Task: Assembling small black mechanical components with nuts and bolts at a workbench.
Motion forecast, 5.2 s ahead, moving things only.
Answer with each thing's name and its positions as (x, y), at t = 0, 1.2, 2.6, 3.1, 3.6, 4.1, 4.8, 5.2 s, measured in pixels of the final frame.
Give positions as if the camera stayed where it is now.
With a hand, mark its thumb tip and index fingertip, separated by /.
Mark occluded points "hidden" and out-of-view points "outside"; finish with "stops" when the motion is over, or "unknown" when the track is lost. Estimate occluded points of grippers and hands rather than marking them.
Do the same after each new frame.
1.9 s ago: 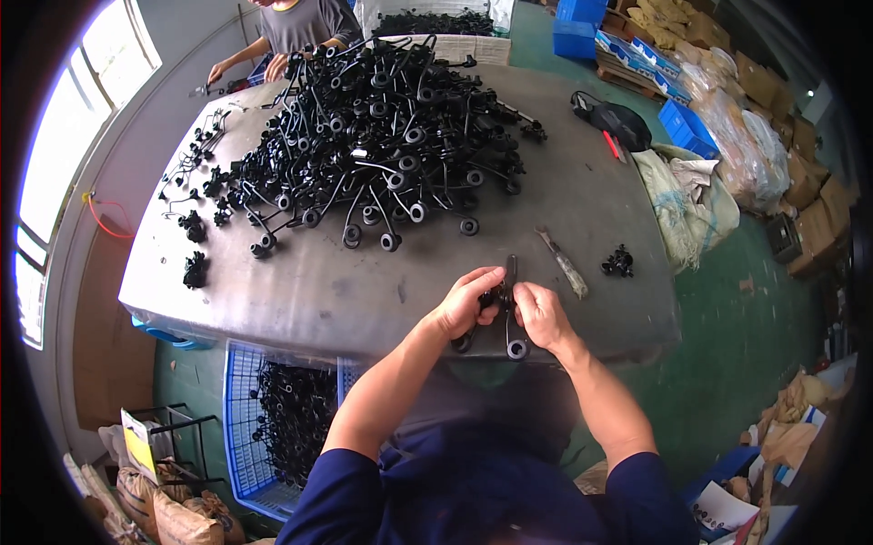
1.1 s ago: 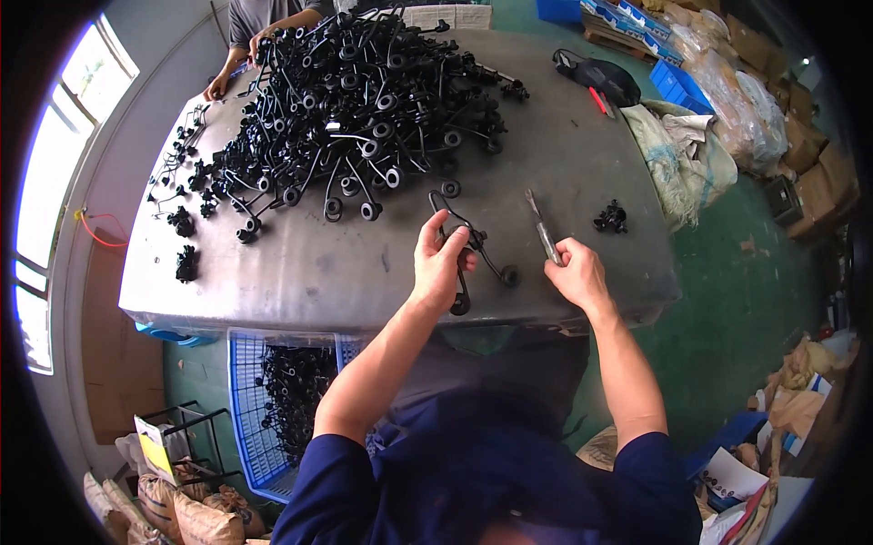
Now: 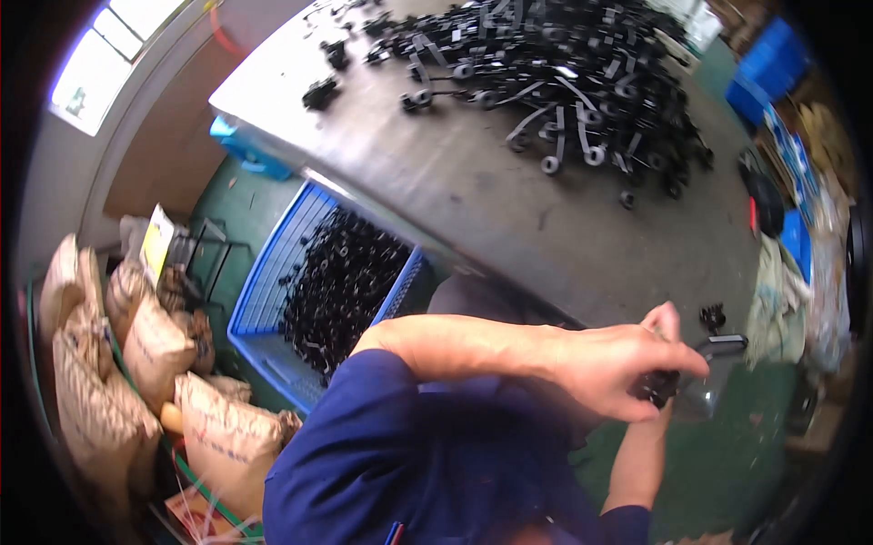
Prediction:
metal wrench with wrapped handle: hidden (662, 274) (682, 287) stops
black forked arm with ring ends: hidden (441, 90) (611, 255) (620, 242) stops
small black bolt-and-nut mechanism: (327, 90) (327, 90) (327, 90) (304, 96) (407, 141) (666, 268) (662, 281) (657, 282)
left hand: (643, 412)/(695, 370) (316, 215)/(310, 199) (588, 265)/(600, 243) (307, 102)/(286, 89) (397, 152)/(395, 138) (638, 265)/(651, 235) (654, 290)/(652, 267) (655, 260)/(638, 262)
right hand: (651, 323)/(654, 332) (664, 296)/(673, 288) (682, 304)/(691, 300) (680, 301)/(694, 296) (590, 292)/(611, 272) (650, 287)/(650, 268) (673, 293)/(654, 298) (658, 290)/(653, 291)

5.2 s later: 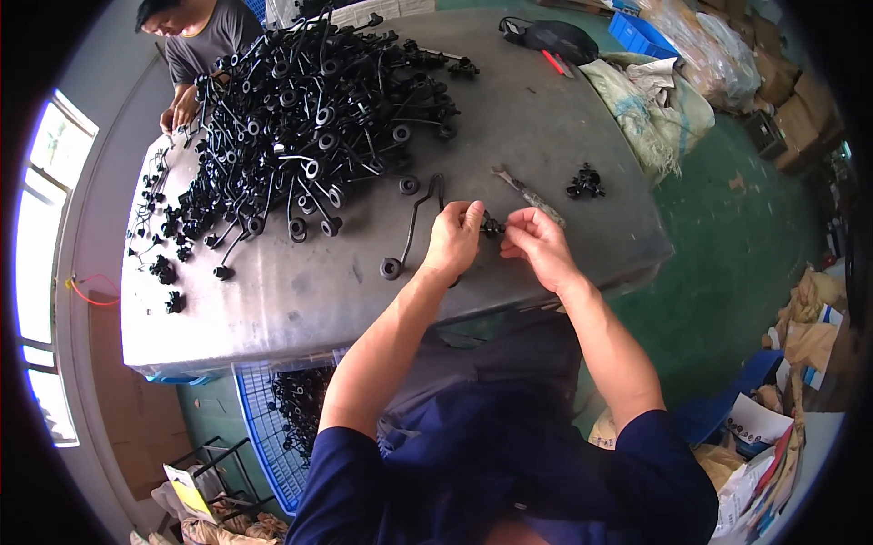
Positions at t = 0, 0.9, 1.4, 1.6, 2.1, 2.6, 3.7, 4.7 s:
black forked arm with ring ends: (423, 221) (423, 221) (423, 221) (423, 221) (423, 221) (458, 241) stops
small black bolt-and-nut mechanism: (490, 226) (487, 226) (476, 229) (481, 234) (478, 249) (469, 243) (445, 237) (458, 237)
left hand: (482, 203)/(477, 215) (480, 204)/(472, 207) (488, 211)/(470, 207) (483, 206)/(468, 204) (454, 219)/(440, 198) (447, 254)/(442, 235) (439, 232)/(444, 227) (454, 228)/(446, 215)
right hand: (509, 222)/(507, 226) (506, 224)/(502, 222) (519, 205)/(519, 191) (495, 245)/(496, 214) (486, 252)/(487, 225) (479, 247)/(479, 221) (461, 244)/(455, 222) (501, 223)/(506, 214)

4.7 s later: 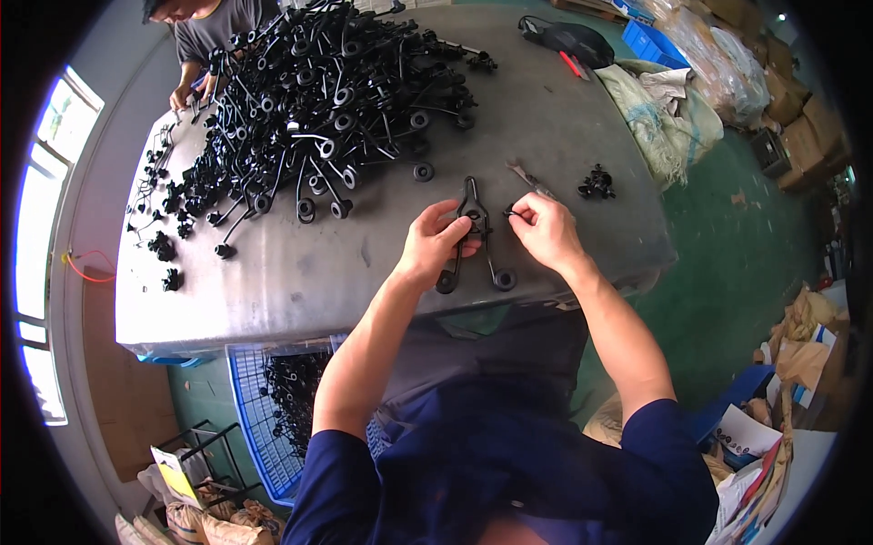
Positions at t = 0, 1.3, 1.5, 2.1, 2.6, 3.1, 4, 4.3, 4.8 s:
black forked arm with ring ends: (473, 234) (486, 235) (481, 237) (469, 238) (461, 248) (457, 243) (458, 249) (463, 247) (469, 251)
left hand: (467, 218)/(457, 205) (476, 209)/(468, 202) (458, 191)/(468, 200) (455, 186)/(473, 199) (448, 191)/(477, 208) (458, 200)/(476, 207) (483, 217)/(482, 204) (488, 219)/(483, 204) (484, 207)/(488, 207)
right hand: (512, 217)/(518, 208) (513, 213)/(515, 206) (501, 217)/(503, 211) (497, 232)/(494, 222) (482, 232)/(481, 221) (538, 246)/(538, 238) (497, 225)/(500, 228) (500, 221)/(505, 233) (501, 220)/(506, 237)

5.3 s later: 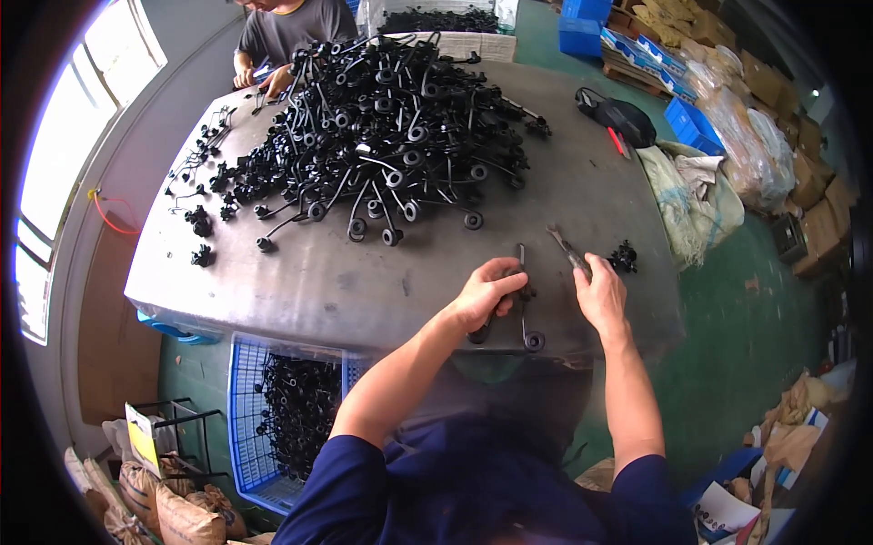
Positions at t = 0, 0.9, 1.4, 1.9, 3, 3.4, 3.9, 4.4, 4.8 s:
metal wrench with wrapped handle: (574, 256) (549, 291) (566, 259) (576, 240) (564, 254) stops
black forked arm with ring ends: (513, 300) (491, 258) (497, 295) (228, 406) hidden hidden hidden hidden hidden
small black bolt-and-nut mechanism: (517, 292) (495, 258) (484, 331) (237, 410) hidden hidden hidden hidden hidden
black forked arm with ring ends: (285, 218) (285, 218) (285, 218) (285, 218) (282, 222) (320, 271) (474, 271) (493, 258) (493, 258)
left hand: (523, 275)/(519, 264) (505, 267)/(495, 232) (499, 361)/(510, 315) (242, 412)/(230, 400) (301, 211)/(293, 190) (310, 237)/(319, 228) (483, 258)/(480, 239) (456, 154)/(457, 121) (532, 249)/(499, 214)
right hand: (575, 272)/(582, 260) (561, 303)/(562, 290) (529, 312)/(524, 329) (590, 251)/(592, 255) (566, 269)/(576, 261) (573, 270)/(581, 263) (579, 264)/(588, 257) stops

